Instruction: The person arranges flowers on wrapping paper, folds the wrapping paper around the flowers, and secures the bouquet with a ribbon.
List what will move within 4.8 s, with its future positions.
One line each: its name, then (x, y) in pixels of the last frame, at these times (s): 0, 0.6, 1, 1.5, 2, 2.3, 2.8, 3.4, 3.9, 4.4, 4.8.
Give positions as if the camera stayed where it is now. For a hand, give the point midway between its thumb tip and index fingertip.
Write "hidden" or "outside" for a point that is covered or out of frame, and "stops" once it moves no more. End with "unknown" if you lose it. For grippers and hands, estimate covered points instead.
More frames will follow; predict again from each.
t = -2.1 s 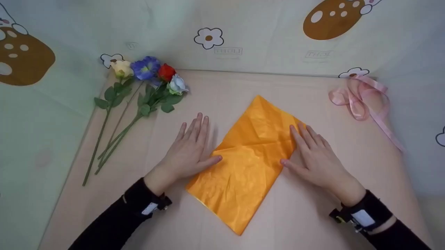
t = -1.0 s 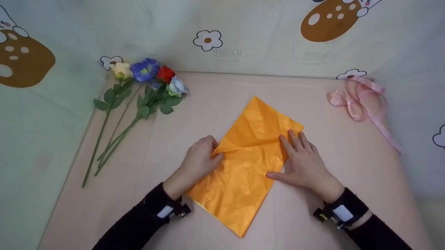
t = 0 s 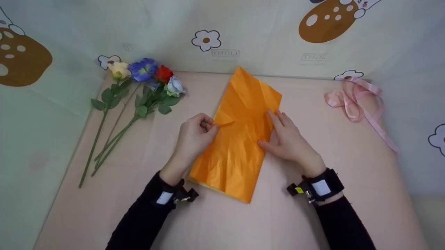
yellow and orange wrapping paper: (238, 139) (246, 143) (243, 138) (245, 134) (241, 132) (246, 134) (248, 134) (247, 134) (246, 136) (249, 142) (251, 144)
left hand: (213, 129) (245, 122) (256, 129) (261, 141) (257, 143) (239, 136) (210, 133) (210, 134) (208, 138) (208, 152) (208, 150)
right hand: (259, 130) (256, 114) (258, 112) (268, 117) (287, 123) (292, 126) (297, 134) (275, 142) (280, 147) (289, 145) (277, 148)

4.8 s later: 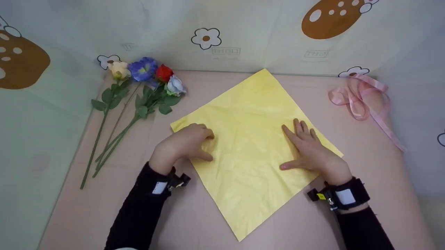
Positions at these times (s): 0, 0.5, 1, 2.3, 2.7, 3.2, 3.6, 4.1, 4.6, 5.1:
yellow and orange wrapping paper: (253, 144) (253, 146) (255, 152) (249, 167) stops
left hand: (209, 151) (203, 143) (211, 146) unknown

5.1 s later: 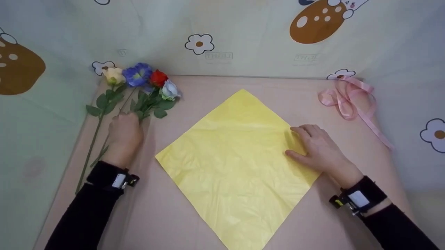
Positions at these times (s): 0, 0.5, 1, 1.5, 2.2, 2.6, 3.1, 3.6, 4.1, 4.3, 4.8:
pale blue rose: (142, 115) (143, 114) (147, 105) (177, 96) (231, 113) (236, 110) (245, 112) stops
left hand: (130, 127) (133, 125) (139, 113) (175, 105) (229, 119) (233, 118) (230, 126) (225, 133) stops
right hand: (287, 143) (287, 143) (284, 142) (272, 142) (233, 147) (232, 146) (241, 140) stops

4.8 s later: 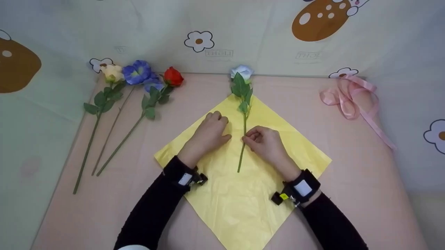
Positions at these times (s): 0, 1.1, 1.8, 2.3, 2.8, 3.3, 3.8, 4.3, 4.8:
red rose: (147, 110) (148, 109) (146, 108) (171, 93) (207, 90) (216, 96) (232, 112) (241, 111) (239, 116)
left hand: (225, 133) (146, 107) (139, 116) (172, 96) (205, 96) (215, 101) (231, 114) (237, 120) (235, 126)
right hand: (242, 141) (254, 134) (254, 135) (250, 137) (242, 144) (232, 148) (231, 151) (244, 147) (241, 149)

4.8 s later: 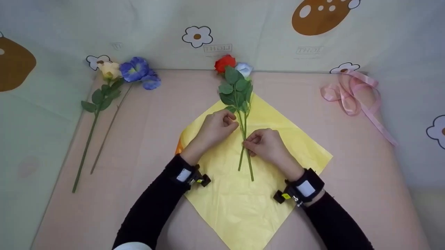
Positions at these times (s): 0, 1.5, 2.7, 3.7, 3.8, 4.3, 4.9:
blue-purple iris: (119, 105) (119, 105) (119, 104) (144, 81) (144, 77) (170, 66) (173, 75)
left hand: (234, 123) (235, 124) (119, 112) (141, 93) (142, 88) (169, 82) (170, 83)
right hand: (241, 146) (241, 143) (258, 127) (257, 128) (257, 129) (255, 130) (254, 131)

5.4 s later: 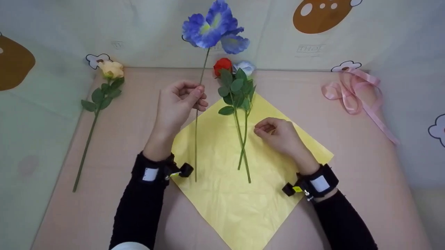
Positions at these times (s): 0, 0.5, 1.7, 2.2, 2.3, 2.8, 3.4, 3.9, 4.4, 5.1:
blue-purple iris: (201, 82) (234, 99) (252, 107) stops
cream rose: (97, 113) (97, 113) (97, 113) (97, 113) (97, 113) (97, 113) (97, 113) (97, 113) (96, 115) (116, 106)
left hand: (202, 92) (233, 106) (249, 110) (249, 110) (248, 110) (247, 110) (232, 107) (147, 99) (103, 101) (118, 98)
right hand: (252, 132) (237, 142) (242, 141) (242, 142) (242, 142) (246, 137) stops

